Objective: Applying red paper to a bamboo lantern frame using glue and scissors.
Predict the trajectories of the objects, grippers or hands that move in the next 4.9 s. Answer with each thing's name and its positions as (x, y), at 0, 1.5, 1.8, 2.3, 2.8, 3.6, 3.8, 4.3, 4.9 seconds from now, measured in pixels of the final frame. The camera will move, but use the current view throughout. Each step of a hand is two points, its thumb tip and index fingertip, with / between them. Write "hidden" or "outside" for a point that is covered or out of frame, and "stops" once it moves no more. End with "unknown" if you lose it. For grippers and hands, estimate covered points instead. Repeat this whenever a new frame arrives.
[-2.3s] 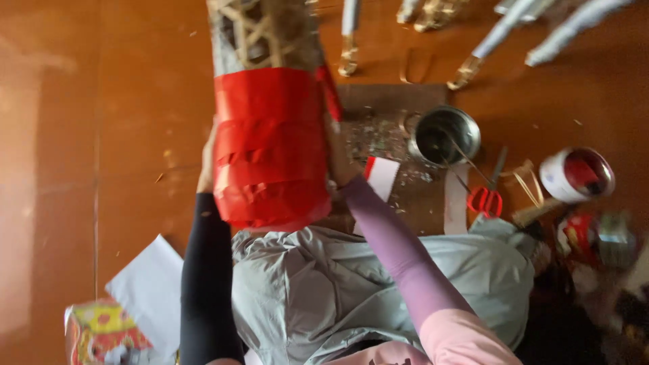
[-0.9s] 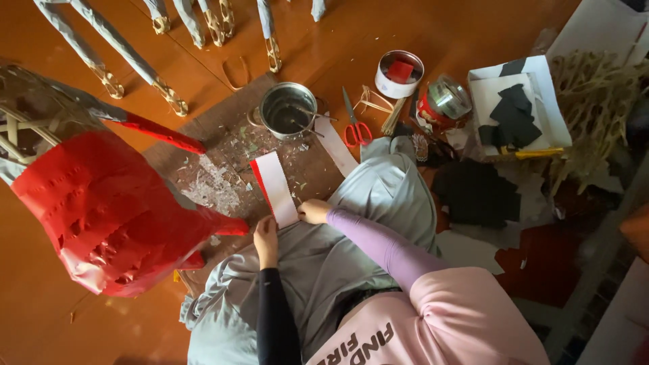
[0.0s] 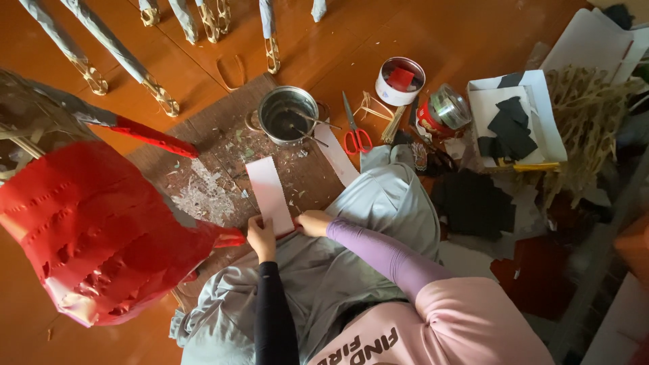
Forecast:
red paper strip with white back: (270, 195) (253, 206) (250, 206) (249, 206) (247, 207) (249, 204) stops
thin glue brush stick: (310, 137) (310, 137) (310, 137) (310, 137) (310, 137) (310, 137) (307, 133) (300, 125) (288, 149)
left hand: (269, 217)/(262, 217) (261, 232)/(258, 222) (260, 229)/(263, 224) (255, 228)/(259, 233) (254, 228)/(259, 227) (263, 234)/(259, 226) (256, 230)/(261, 229) (252, 229)/(258, 226) (251, 226)/(257, 226)
right hand: (298, 230)/(298, 228) (298, 221)/(290, 207) (297, 223)/(288, 206) (298, 224)/(288, 207) (301, 223)/(288, 207) (275, 163)/(266, 153) (287, 131)/(289, 130) (300, 124)/(301, 130) (294, 156)/(292, 161)

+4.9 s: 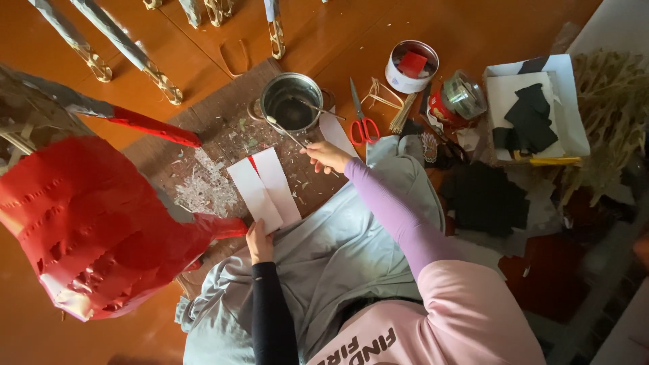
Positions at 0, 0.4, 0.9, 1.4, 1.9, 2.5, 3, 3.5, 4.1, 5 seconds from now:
red paper strip with white back: (255, 195) (259, 196) (265, 192) (261, 193) (265, 191) (266, 195) (270, 188) (269, 187) (268, 188) (262, 192)
thin glue brush stick: (299, 144) (293, 144) (277, 179) (250, 178) (303, 224) (306, 217) (260, 173) (265, 168) (261, 181) (253, 172)
left hand: (260, 219)/(266, 220) (277, 227)/(269, 218) (274, 218)/(280, 212) (276, 218)/(279, 210) (272, 212)/(277, 208) (275, 216)/(281, 211) (280, 212)/(289, 204) (280, 212)/(288, 204) (280, 212)/(291, 204) (290, 218)/(277, 215)
right hand: (306, 150)/(303, 156) (308, 151)/(302, 158) (300, 186)/(287, 179) (274, 183)/(259, 178) (321, 229)/(307, 222) (331, 223)/(318, 215) (283, 181)/(267, 175) (284, 177)/(272, 170) (284, 188)/(268, 182) (267, 174)/(253, 168)

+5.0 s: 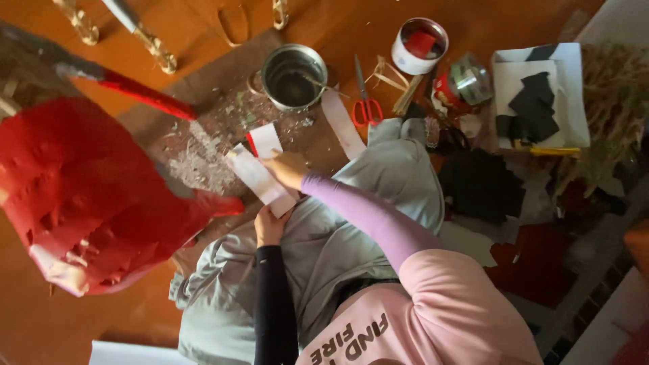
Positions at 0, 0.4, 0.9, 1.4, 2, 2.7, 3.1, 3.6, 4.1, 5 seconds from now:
red paper strip with white back: (261, 179) (263, 179) (264, 180) (261, 183) (260, 182) (261, 200) (231, 229) (54, 151) (35, 126) (48, 130)
thin glue brush stick: (253, 159) (275, 101) (303, 107) stops
left hand: (288, 208)/(275, 204) (271, 201)/(280, 191) (270, 202)/(275, 194) (267, 208)/(274, 200) (271, 208)/(266, 207) (248, 220)/(242, 214) (187, 270)/(180, 266) outside outside outside
right hand: (269, 162)/(254, 155) (284, 122)/(280, 111) (290, 182)/(283, 171) (292, 208)/(288, 207) (290, 197)/(289, 193) (278, 197)/(277, 163) (258, 188)/(256, 184) (158, 136)/(147, 135) (81, 81)/(78, 86) (82, 102)/(80, 89)

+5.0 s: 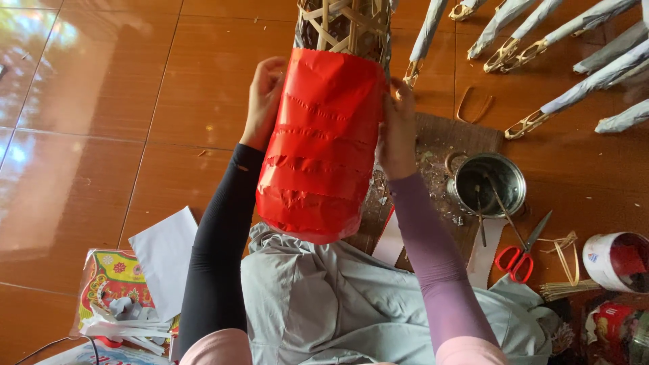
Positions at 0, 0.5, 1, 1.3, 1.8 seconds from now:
red paper strip with white back: (336, 81) (330, 82) (330, 80) (342, 58) hidden
left hand: (290, 76)/(288, 67) (270, 81)/(291, 63) (268, 79)/(298, 67) (247, 153)/(253, 143) (402, 247)/(402, 251)
right hand: (389, 93)/(390, 77) (382, 111)/(366, 92) (381, 122)/(363, 109) (407, 191)/(404, 176) (402, 268)/(404, 270)

